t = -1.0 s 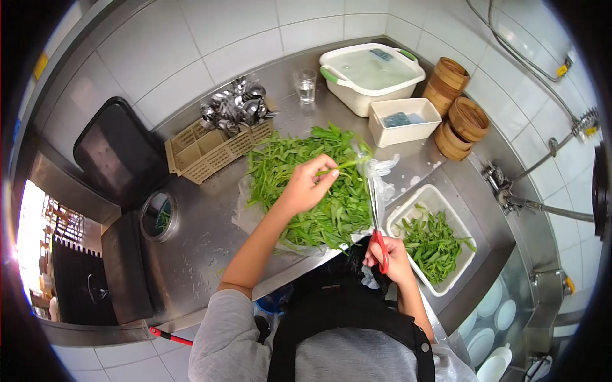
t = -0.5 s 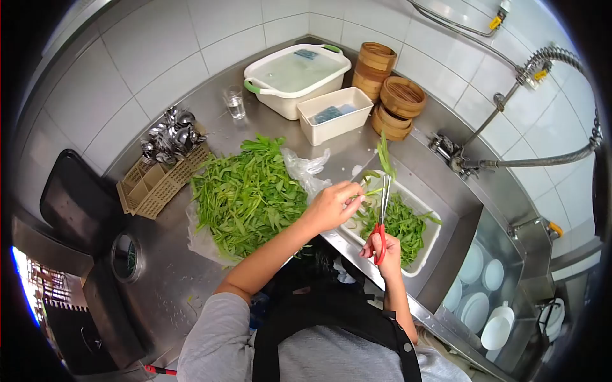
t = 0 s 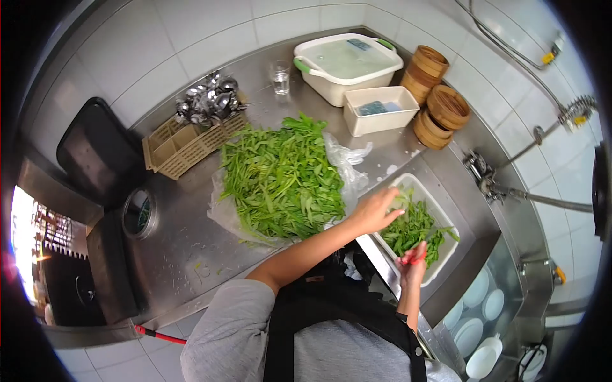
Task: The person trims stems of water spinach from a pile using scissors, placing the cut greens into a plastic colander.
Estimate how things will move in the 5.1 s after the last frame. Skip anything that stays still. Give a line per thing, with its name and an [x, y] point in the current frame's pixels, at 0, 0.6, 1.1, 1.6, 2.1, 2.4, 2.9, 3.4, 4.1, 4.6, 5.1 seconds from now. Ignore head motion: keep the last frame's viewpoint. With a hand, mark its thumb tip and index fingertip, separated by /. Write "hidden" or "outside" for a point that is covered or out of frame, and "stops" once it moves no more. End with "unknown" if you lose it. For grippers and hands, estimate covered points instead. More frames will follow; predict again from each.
red-handled scissors: [412, 256] [411, 221] [414, 236] [382, 201] [395, 153] [390, 165] [408, 186] [387, 182] [328, 195] [324, 204] [344, 240]
pile of water spinach: [282, 180] [282, 180] [282, 180] [282, 180] [278, 156] [276, 159] [281, 161] [277, 150] [279, 168] stops
clear plastic bag: [346, 172] [346, 172] [346, 172] [346, 172] [355, 175] [356, 182] [365, 181] [362, 186] [363, 179] stops
small water spinach scrap: hidden hidden [122, 205] [142, 216] stops
left hand: [396, 206]/[395, 194] [294, 188]/[283, 164] [147, 202]/[126, 204] [317, 208]/[310, 171] [242, 161]/[236, 144] [238, 154]/[234, 149] [260, 200]/[218, 171] [249, 164]/[244, 128] [246, 191]/[236, 173] [233, 200]/[231, 195] [242, 198]/[237, 196]
right hand: [424, 242]/[410, 254] [412, 224]/[399, 236] [416, 231]/[405, 243] [367, 198]/[373, 203] [374, 159]/[382, 161] [374, 171]/[381, 173] [387, 189]/[399, 187] [377, 192]/[386, 183] [327, 209]/[332, 201] [321, 216]/[332, 226] [340, 253]/[346, 260]

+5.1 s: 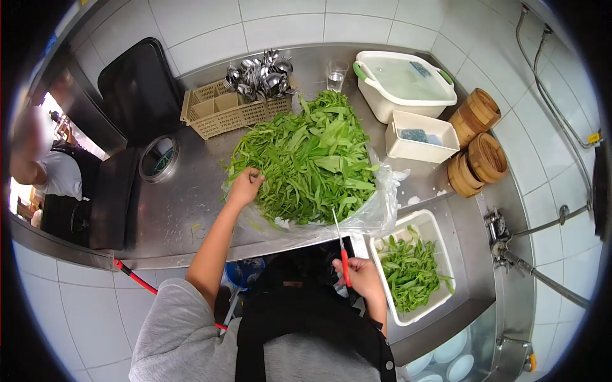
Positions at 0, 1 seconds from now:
red-handled scissors: [343, 251] [327, 237]
water spinach stem: [239, 164] [231, 132]
left hand: [260, 177]/[256, 174] [218, 150]/[215, 143]
right hand: [335, 262]/[339, 272] [321, 250]/[326, 258]

